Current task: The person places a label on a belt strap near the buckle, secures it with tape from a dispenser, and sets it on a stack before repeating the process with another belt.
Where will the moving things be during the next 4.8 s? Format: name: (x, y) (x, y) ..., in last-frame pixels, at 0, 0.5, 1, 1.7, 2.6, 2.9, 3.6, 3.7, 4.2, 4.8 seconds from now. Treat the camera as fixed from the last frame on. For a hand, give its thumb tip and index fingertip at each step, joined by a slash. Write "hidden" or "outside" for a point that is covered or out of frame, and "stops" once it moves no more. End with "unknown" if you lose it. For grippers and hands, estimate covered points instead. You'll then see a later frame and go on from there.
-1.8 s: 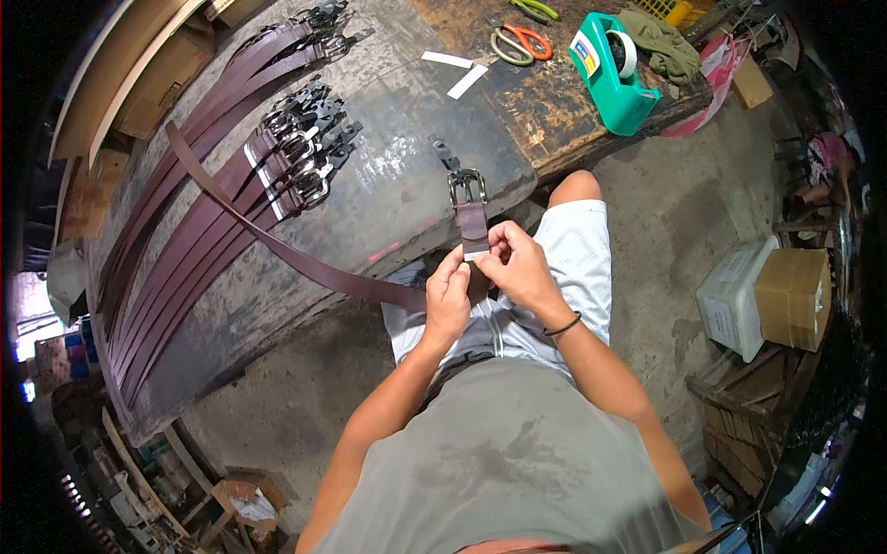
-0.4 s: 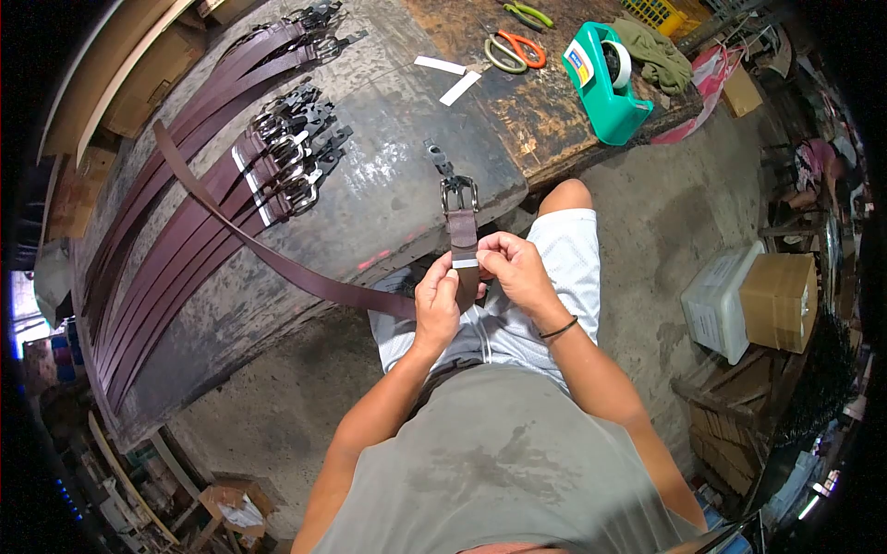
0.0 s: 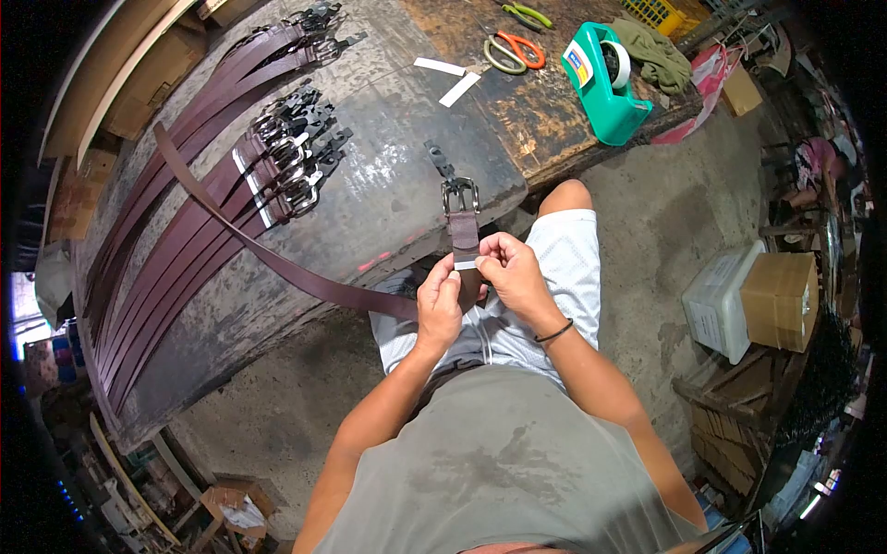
maroon leather belt with buckle: (330, 291) (329, 290) (329, 292) (330, 291) (330, 291) (351, 308) (362, 299) (375, 302) (348, 303) (326, 284)
white label band: (464, 265) (465, 262) (466, 267) (471, 263) (472, 265) (498, 270) (548, 296) (559, 300) hidden hidden
left hand: (453, 272)/(466, 252) (450, 267)/(465, 251) (451, 264)/(467, 257) (452, 259)/(468, 257) (459, 270)/(479, 255) (499, 286)/(487, 253) (540, 297)/(527, 291) (550, 302)/(537, 295) (572, 311)/(537, 312) (562, 326)/(552, 317)
right hand: (480, 259)/(478, 255) (480, 262)/(477, 254) (476, 267)/(478, 255) (484, 259)/(478, 253) (486, 255)/(484, 248) (545, 241)/(538, 229) (614, 301)/(624, 294) (587, 319)/(620, 287) (555, 303)/(567, 293) (551, 290)/(573, 276)

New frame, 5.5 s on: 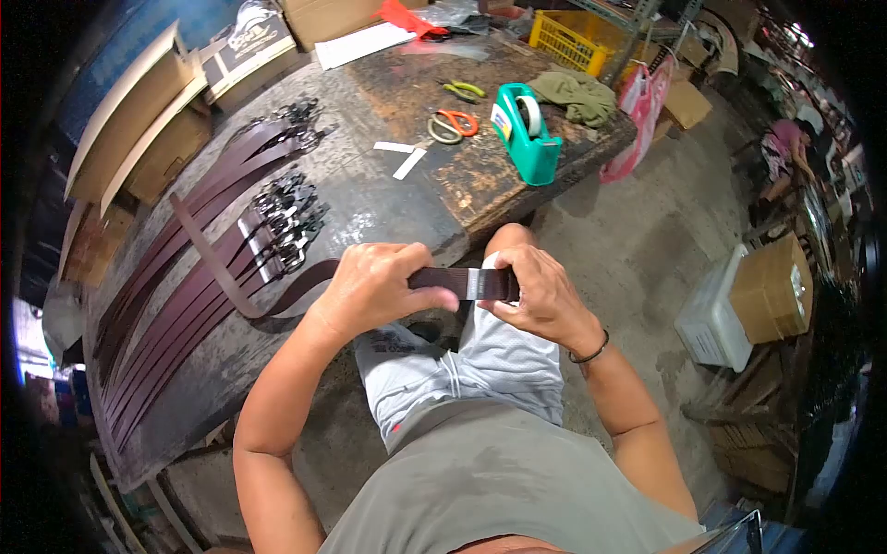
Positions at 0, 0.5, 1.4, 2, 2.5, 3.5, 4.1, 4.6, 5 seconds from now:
maroon leather belt with buckle: (308, 281) (330, 309) (318, 313) (322, 312) (313, 319) (336, 289) (335, 282) stops
white label band: (473, 284) hidden hidden hidden hidden (512, 295) hidden hidden hidden
left hand: (446, 297)/(415, 275) (475, 268)/(492, 242) (502, 298)/(488, 287) (498, 314)/(488, 301) (499, 330)/(496, 297) (497, 300)/(471, 296) (517, 298)/(486, 304) (510, 297)/(480, 302) (505, 300)/(475, 303)
right hand: (495, 299)/(502, 257) (519, 278)/(513, 253) (529, 290)/(519, 299) (516, 303)/(519, 302) (514, 306)/(521, 301) (518, 312)/(513, 268) (501, 293)/(516, 286) (500, 285)/(514, 281) (502, 290)/(511, 277)

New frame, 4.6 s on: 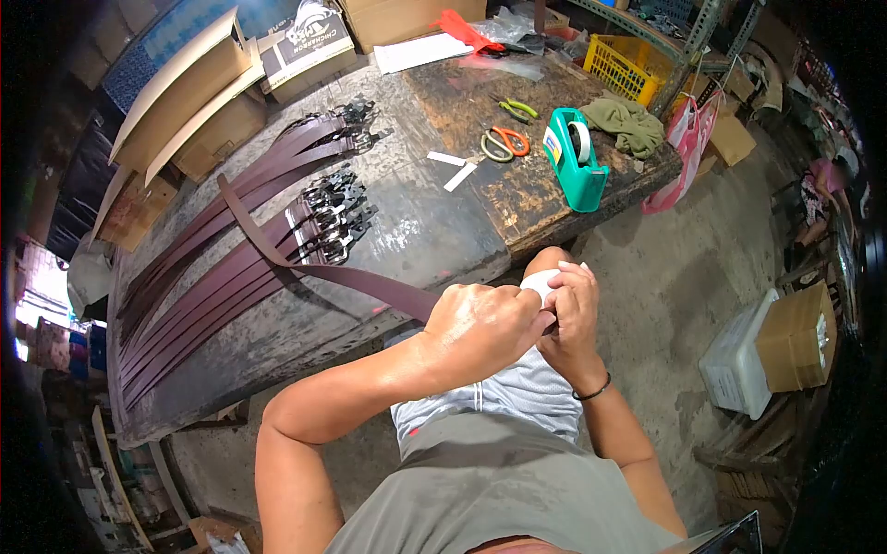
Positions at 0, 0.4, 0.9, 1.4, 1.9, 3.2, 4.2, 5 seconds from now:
maroon leather belt with buckle: (371, 285) (372, 285) (381, 281) (386, 281) (392, 291) (380, 274) (433, 348) (409, 331)
white label band: hidden hidden (543, 308) (551, 310) hidden (556, 296) (545, 371) (552, 349)
left hand: (544, 320)/(515, 322) (539, 322)/(510, 321) (514, 302)/(488, 291) (524, 317)/(512, 295) (562, 330)/(535, 325) (537, 323)/(536, 272) (532, 386)/(549, 352) (530, 365)/(518, 337)
right hand: (536, 307)/(550, 305) (537, 312)/(547, 301) (566, 322)/(575, 296) (574, 324)/(579, 295) (552, 322)/(567, 311) (590, 307)/(595, 283) (626, 484)/(712, 420) (563, 360)/(575, 345)

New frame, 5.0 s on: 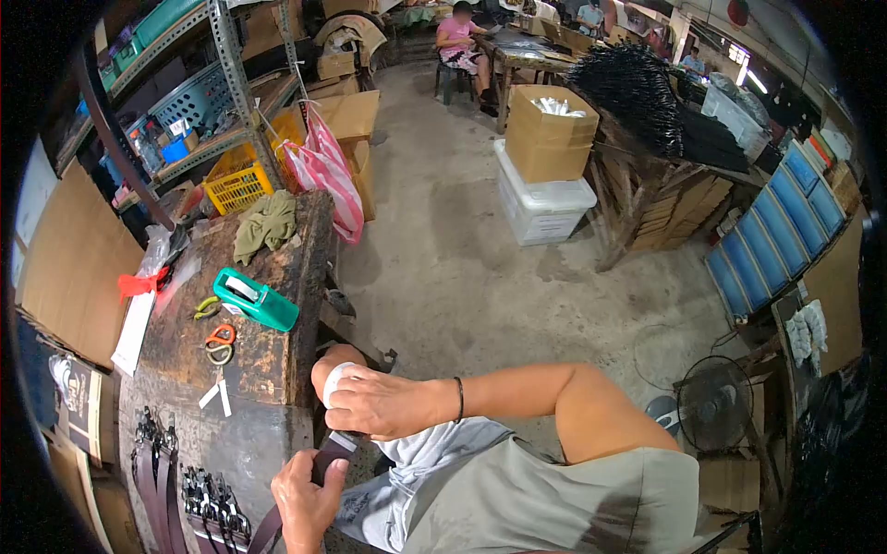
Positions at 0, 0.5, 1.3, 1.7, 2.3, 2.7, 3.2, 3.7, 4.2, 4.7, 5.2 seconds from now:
maroon leather belt with buckle: (268, 530) (267, 516) (262, 521) (280, 480) (325, 498) (371, 498) outside outside outside outside outside
white label band: (342, 442) hidden hidden hidden hidden hidden hidden (264, 524) (256, 534) (249, 542) (243, 550)
left hand: (345, 465)/(320, 461) (344, 434)/(330, 442) (336, 440)/(323, 453) (267, 505)/(249, 493) outside outside unknown
right hand: (362, 434)/(344, 425) (347, 438)/(338, 419) (354, 441)/(342, 425) (386, 316)/(373, 312) (548, 138)/(541, 146) (563, 113)/(554, 108) (341, 154)/(334, 150) (271, 533)/(254, 527) (289, 505)/(262, 498) outside (246, 532)/(222, 528)

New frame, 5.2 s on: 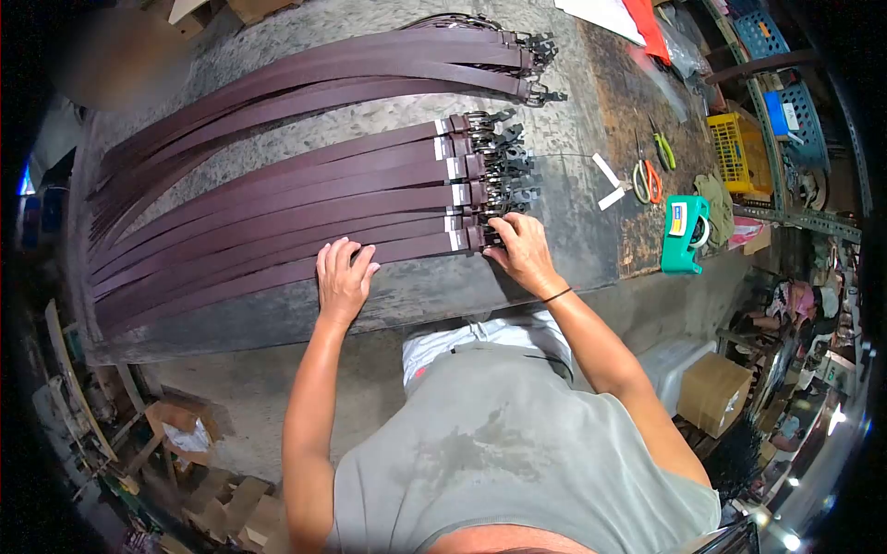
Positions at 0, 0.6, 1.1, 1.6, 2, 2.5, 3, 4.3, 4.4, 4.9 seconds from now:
maroon leather belt with buckle: (298, 270) (277, 279) stops
maroon leather belt with buckle: (305, 97) (305, 97) (305, 97) (299, 78) (366, 156) (380, 285) (367, 281) (405, 267) (421, 257) (349, 269)
left hand: (374, 266)/(370, 248) (388, 275)/(370, 248) (477, 255)/(474, 214) (463, 182)/(440, 130) (343, 156)/(348, 131) (252, 293)/(250, 275) (175, 302)/(162, 291) (602, 264)/(606, 240) (618, 248)/(623, 229) (604, 155)/(557, 117)
right hand: (493, 251)/(494, 222) (499, 243)/(505, 214) (536, 111)/(544, 86) (529, 93)/(532, 71) (707, 167)/(716, 146) (712, 312)/(722, 299) (629, 279)/(633, 267) (644, 252)/(660, 236) (640, 250)/(660, 235) (551, 325)/(549, 311)

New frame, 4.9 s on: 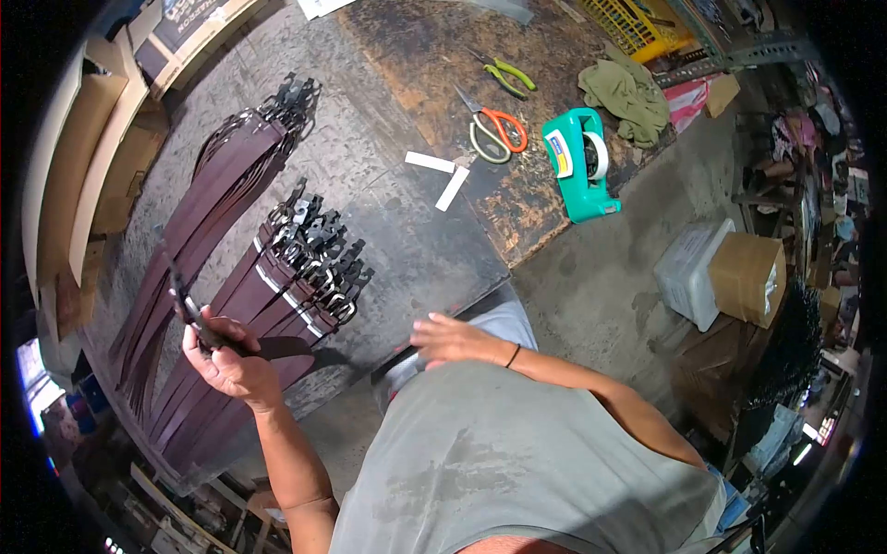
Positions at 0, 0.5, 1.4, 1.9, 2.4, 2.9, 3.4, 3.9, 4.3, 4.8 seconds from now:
maroon leather belt with buckle: (277, 374) (293, 362) (292, 361) (291, 361) (297, 353) (280, 360) (264, 367) (300, 364) (315, 356) (300, 375)
white paper label strip: (452, 188) (448, 194) (444, 191) (442, 189) (440, 186) (459, 159) (482, 129) (462, 142) (425, 153) (371, 47)
white paper label strip: (430, 162) (430, 162) (430, 162) (430, 162) (430, 162) (420, 163) (488, 110) (452, 140) (420, 155) (367, 49)
left hand: (211, 350)/(203, 310) (210, 372)/(194, 330) (232, 287)/(213, 264) (240, 323)/(210, 290) (247, 299)/(223, 276) (223, 265)/(207, 246) (155, 252)/(157, 238) (295, 293)/(257, 261) (481, 300)/(470, 275) (451, 312)/(431, 285)
right hand: (433, 364)/(424, 352) (458, 195)/(456, 180) (432, 199)/(441, 170) (446, 188)/(447, 184) (446, 189)/(457, 184) (432, 165)/(432, 152) (482, 119)/(479, 120) (463, 144)/(462, 146) (432, 153)/(432, 149) (379, 46)/(389, 44)

